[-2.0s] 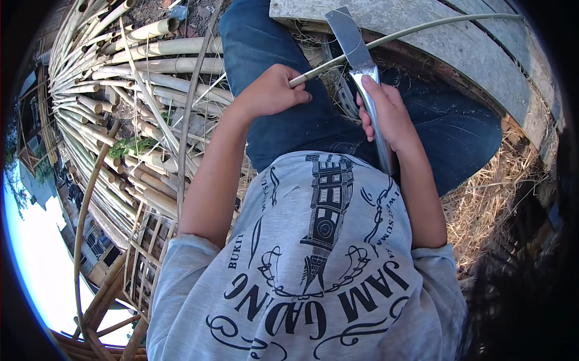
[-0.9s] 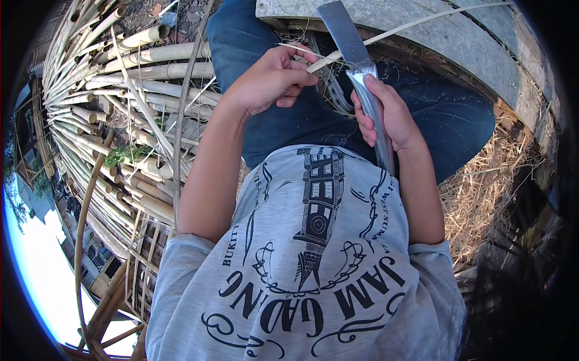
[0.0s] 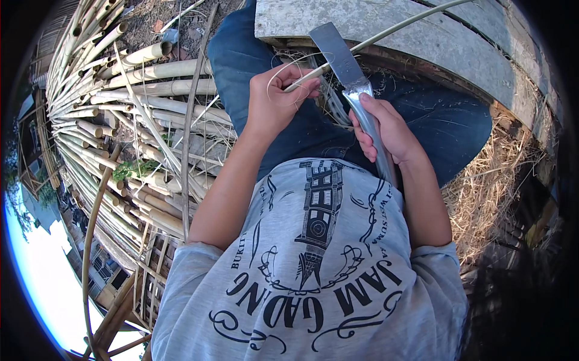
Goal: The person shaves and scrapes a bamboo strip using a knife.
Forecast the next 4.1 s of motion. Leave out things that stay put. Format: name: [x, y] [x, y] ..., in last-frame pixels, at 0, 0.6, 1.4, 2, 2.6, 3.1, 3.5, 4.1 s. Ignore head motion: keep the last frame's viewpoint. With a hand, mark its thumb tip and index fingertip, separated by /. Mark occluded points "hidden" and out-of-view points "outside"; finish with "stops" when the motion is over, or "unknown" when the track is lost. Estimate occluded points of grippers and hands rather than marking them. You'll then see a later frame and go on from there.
steel knife with metal handle: [357, 90] [352, 92] [405, 77] [410, 78] [391, 93] [407, 77] [387, 97] [398, 99]
long thin bamboo strip: [382, 35] [390, 29] [445, 36] [463, 30] [448, 24] [446, 24] [448, 30] [441, 43]
left hand: [315, 80]/[314, 74] [315, 77]/[313, 72] [324, 129]/[327, 115] [295, 99]/[304, 106] [324, 103]/[307, 111] [315, 114]/[302, 121] [324, 114]/[309, 122] [328, 132]/[318, 138]
right hand: [362, 91]/[356, 123] [360, 94]/[353, 126] [371, 86]/[381, 89] [373, 85]/[382, 87] [385, 103]/[397, 102] [399, 95]/[417, 85] [394, 118]/[404, 108] [403, 124]/[410, 117]

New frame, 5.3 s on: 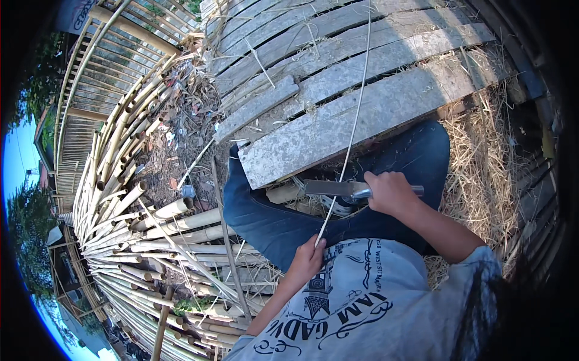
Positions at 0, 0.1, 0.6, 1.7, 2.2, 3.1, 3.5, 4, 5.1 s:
steel knife with metal handle: [358, 190] [377, 146] [380, 164] [360, 173] [368, 147] [345, 198] [349, 188] [339, 205] [340, 207]
long thin bamboo strip: [357, 116] [350, 118] [349, 121] [349, 123] [337, 130] [339, 129] [335, 129] [339, 136] [332, 141]
left hand: [323, 240]/[321, 244] [320, 240]/[321, 248] [316, 238]/[313, 246] [322, 242]/[320, 251] [320, 245]/[320, 257] [321, 239]/[319, 251] [321, 238]/[320, 250] [322, 237]/[321, 250] [319, 239]/[318, 254]
right hand: [380, 185]/[380, 174] [391, 157]/[394, 149] [386, 180]/[394, 171] [355, 186]/[378, 177] [362, 160]/[386, 154] [342, 210]/[363, 190] [347, 201]/[367, 180] [338, 219]/[355, 200] [335, 221]/[359, 203]

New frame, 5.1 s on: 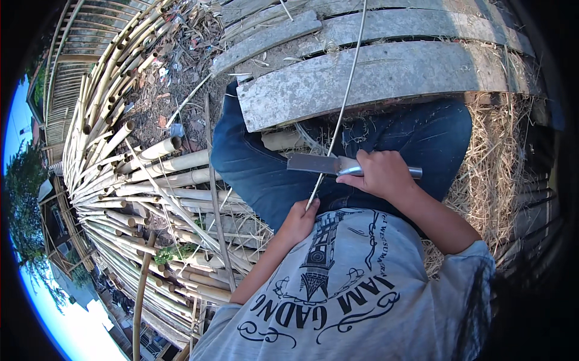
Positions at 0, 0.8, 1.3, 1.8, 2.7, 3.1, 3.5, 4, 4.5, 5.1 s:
steel knife with metal handle: [347, 166] [361, 135] [345, 144] [351, 130] [364, 161] [388, 138] [347, 182] [375, 156] [397, 134] [401, 146]
long thin bamboo strip: [347, 90] [347, 88] [336, 92] [337, 88] [360, 110] [362, 110] [355, 119] [359, 134] [374, 132] [370, 128]
left hand: [317, 197]/[313, 214] [317, 200]/[314, 215] [312, 204]/[309, 220] [309, 204]/[307, 218] [302, 240]/[302, 237] [303, 240]/[301, 237] [301, 244]/[300, 242] [298, 251]/[298, 247] [298, 249]/[300, 246] [292, 248]/[296, 242]
right hand: [340, 181]/[368, 166] [354, 147]/[383, 138] [341, 149]/[371, 144] [343, 144]/[374, 133] [353, 176]/[384, 160] [379, 150]/[409, 138] [341, 197]/[369, 178] [365, 172]/[391, 156] [389, 146]/[413, 141] [393, 159]/[416, 155]

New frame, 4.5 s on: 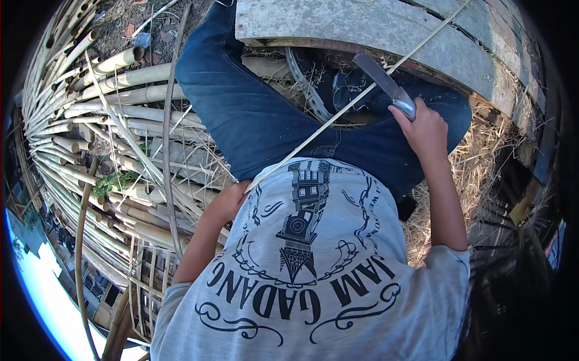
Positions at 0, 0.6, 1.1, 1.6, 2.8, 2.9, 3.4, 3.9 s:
steel knife with metal handle: [402, 99] [401, 112] [430, 93] [391, 108] [437, 94] [450, 87] [464, 86] [448, 95]
long thin bamboo strip: [369, 89] [362, 84] [378, 89] [380, 86] [396, 84] [395, 83] [409, 83] [402, 85]
left hand: [253, 195]/[255, 191] [245, 192]/[250, 186] [245, 190]/[240, 188] [246, 185]/[242, 185] [248, 185]/[241, 186] [247, 187]/[240, 187] [247, 187]/[243, 186] [245, 189]/[248, 180]
right hand: [390, 107]/[414, 112] [391, 121]/[412, 127] [419, 96]/[431, 115] [382, 118]/[407, 123] [430, 99]/[448, 114] [441, 91]/[460, 108] [456, 88]/[474, 105] [442, 102]/[463, 112]

